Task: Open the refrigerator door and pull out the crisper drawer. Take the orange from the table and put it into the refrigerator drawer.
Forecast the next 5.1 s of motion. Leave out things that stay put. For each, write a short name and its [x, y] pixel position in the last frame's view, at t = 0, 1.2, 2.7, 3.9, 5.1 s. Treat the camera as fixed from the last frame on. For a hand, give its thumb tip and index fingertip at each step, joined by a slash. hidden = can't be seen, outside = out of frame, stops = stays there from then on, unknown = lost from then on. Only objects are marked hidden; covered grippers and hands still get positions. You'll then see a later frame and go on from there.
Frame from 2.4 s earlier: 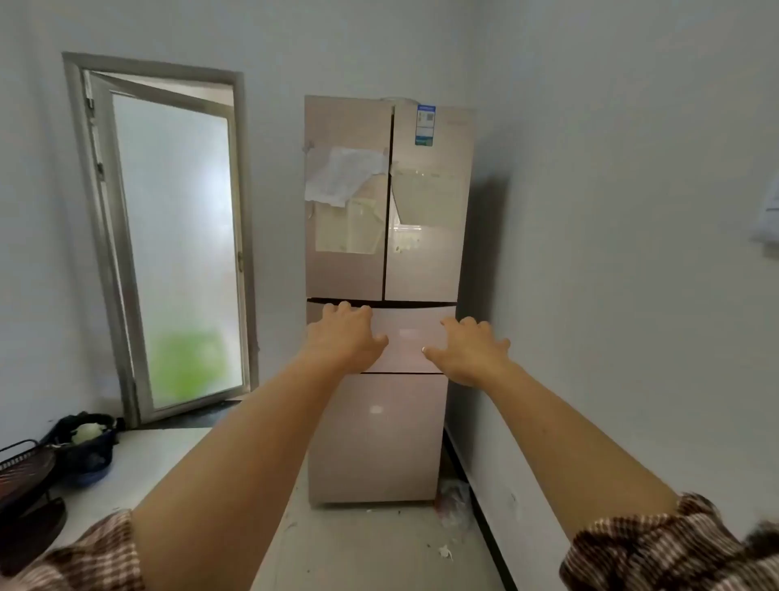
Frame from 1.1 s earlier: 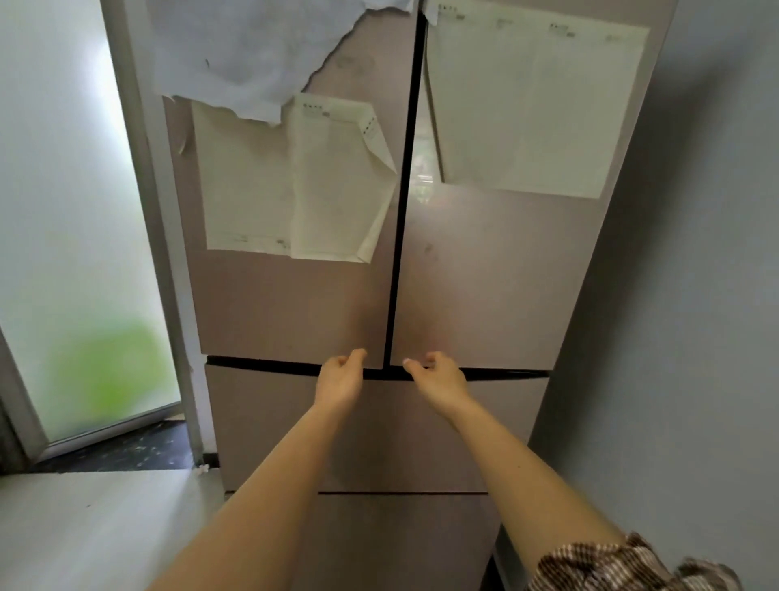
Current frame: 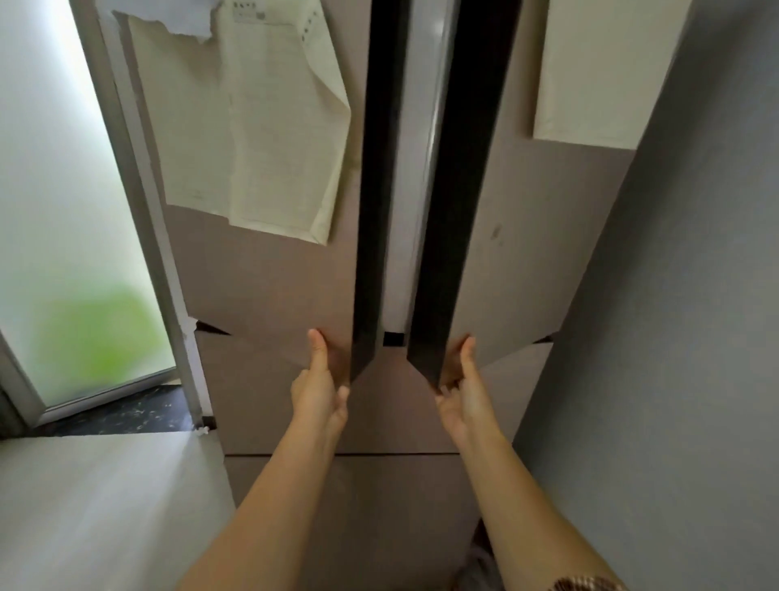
left pink refrigerator door: [262, 165] [94, 110] [127, 105] stops
right pink refrigerator door: [536, 171] [776, 119] [674, 153] stops
clear plastic crisper drawer: hidden [381, 221] [381, 221] [385, 235] [407, 238]
left hand: [314, 327]/[328, 357] [240, 401]/[238, 305] [375, 244]/[359, 206] [368, 211]/[363, 191] outside
right hand: [462, 340]/[445, 351] [623, 403]/[638, 343] [423, 243]/[431, 206] [429, 206]/[431, 192] [130, 359]/[121, 308]

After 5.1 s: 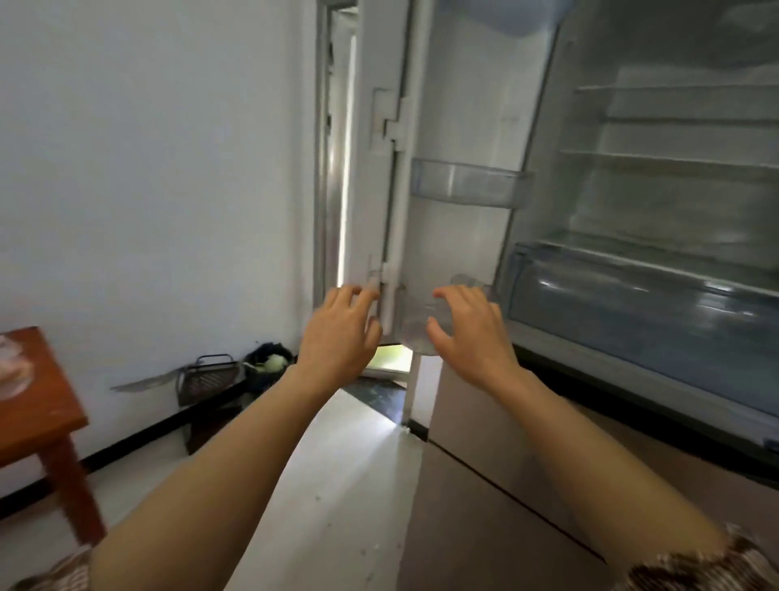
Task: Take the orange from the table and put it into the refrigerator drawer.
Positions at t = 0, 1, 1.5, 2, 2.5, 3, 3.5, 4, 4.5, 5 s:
orange: hidden outside outside outside outside outside [90, 340] [299, 296] [553, 225] [598, 219]
orange: hidden outside outside outside outside outside [81, 338] [345, 328] [614, 232] [634, 224]
left hand: [372, 317]/[374, 296] outside outside outside outside outside [139, 344]/[167, 329] [363, 311]/[384, 284] [603, 242]/[585, 222] [612, 237]/[595, 237]
right hand: [430, 314]/[433, 290] outside outside outside outside outside/[28, 312] [145, 369]/[196, 336] [393, 364]/[458, 326] [626, 268]/[689, 229] [626, 251]/[637, 246]

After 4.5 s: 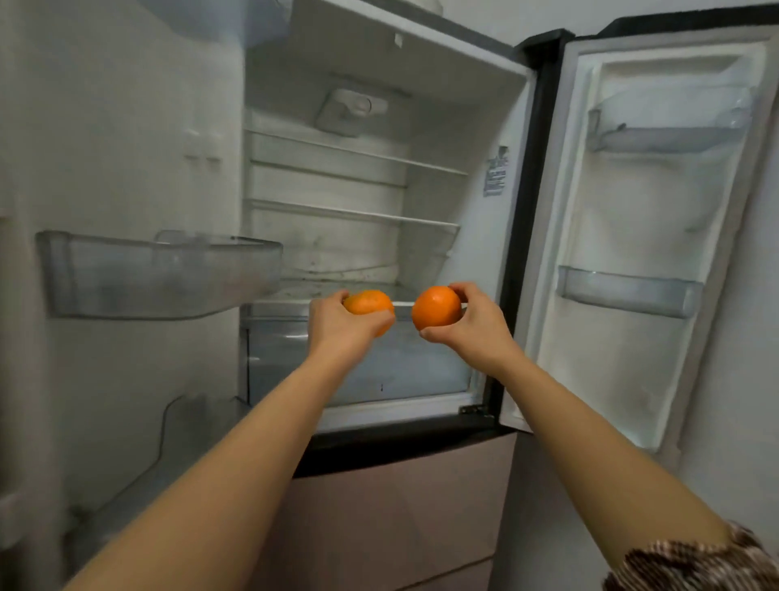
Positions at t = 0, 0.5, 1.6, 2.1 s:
orange: [369, 311] [350, 278] [361, 315] [361, 315]
orange: [437, 311] [378, 278] [386, 315] [386, 315]
left hand: [396, 312]/[355, 288] [352, 289]/[329, 289] [306, 298]/[304, 296] [330, 296]/[322, 286]
right hand: [418, 332]/[442, 285] [360, 298]/[361, 290] [333, 319]/[326, 312] [350, 295]/[344, 285]

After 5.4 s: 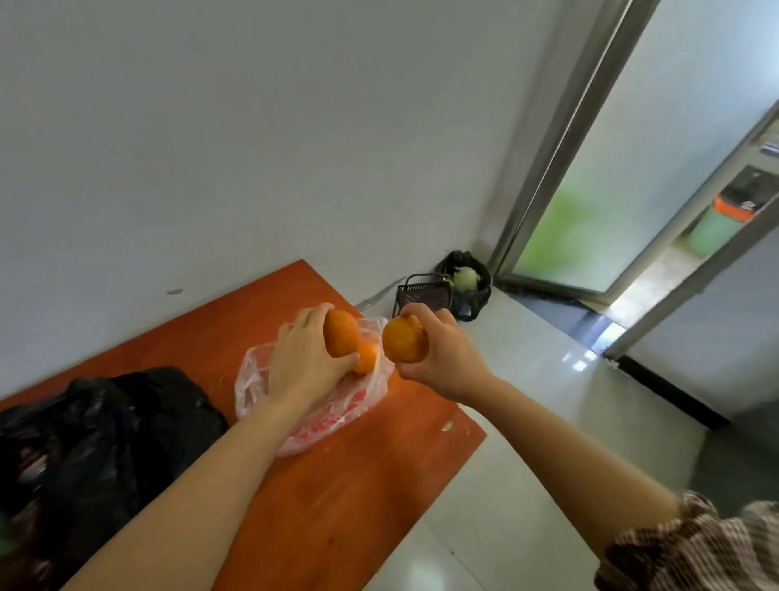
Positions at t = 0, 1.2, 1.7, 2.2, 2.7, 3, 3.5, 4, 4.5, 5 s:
orange: [341, 333] hidden hidden hidden outside outside outside outside stops
yellowish orange: [405, 339] hidden hidden hidden hidden outside outside outside stops

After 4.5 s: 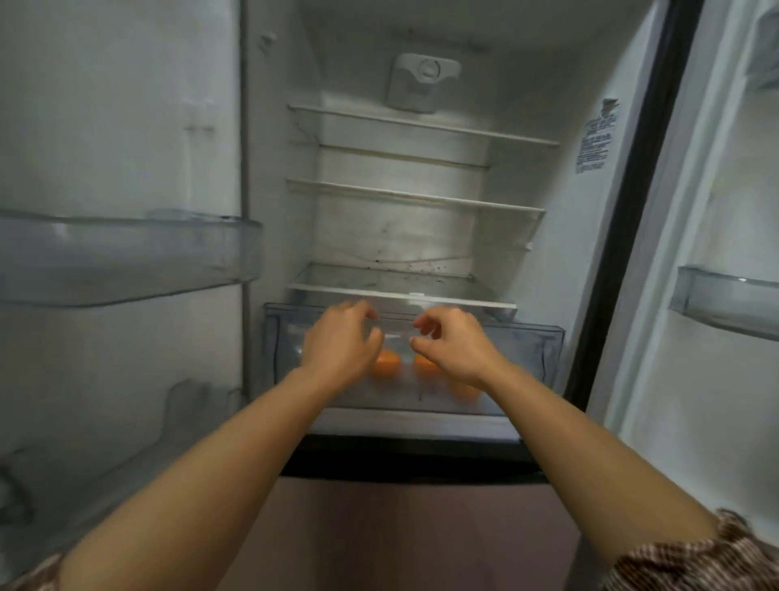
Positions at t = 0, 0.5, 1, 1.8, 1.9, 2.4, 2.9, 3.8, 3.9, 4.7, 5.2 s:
left hand: [376, 324]/[372, 310] outside unknown
right hand: [411, 340]/[413, 328] outside/[55, 555] unknown

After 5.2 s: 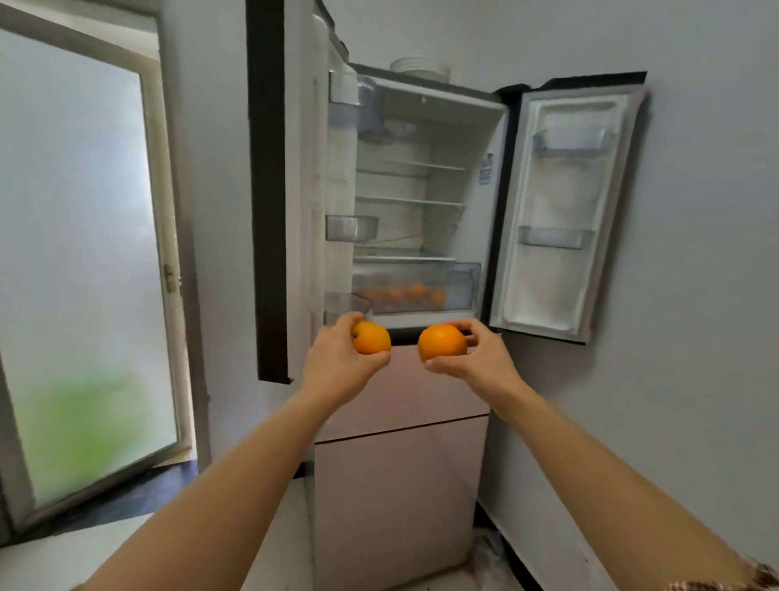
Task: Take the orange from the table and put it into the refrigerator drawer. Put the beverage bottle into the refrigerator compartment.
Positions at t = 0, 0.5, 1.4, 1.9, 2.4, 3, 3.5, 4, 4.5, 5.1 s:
clear plastic crisper drawer: [414, 288] [414, 288] [414, 288] [414, 288] [414, 288] [410, 287] [399, 283] stops
small orange: [371, 339] [433, 270] [434, 250] [438, 273] [443, 259] [443, 259] [443, 259] [443, 259] [443, 259] hidden
orange: [442, 345] [474, 271] [455, 246] [457, 267] [458, 260] stops
left hand: [391, 352]/[364, 310] [442, 280]/[425, 256] [436, 254]/[424, 257] [439, 275]/[432, 277] [432, 242]/[433, 243] [413, 293]/[408, 265] [404, 297]/[398, 259] [394, 296]/[391, 256] [393, 283]/[387, 263] [340, 359]/[323, 339]
right hand: [424, 365]/[442, 326] [464, 288]/[475, 267] [441, 262]/[443, 261] [447, 284]/[452, 287] [438, 259]/[439, 259] [429, 287]/[431, 263] [422, 297]/[421, 262] [417, 300]/[414, 261] [402, 284]/[401, 269] [356, 343]/[344, 325]

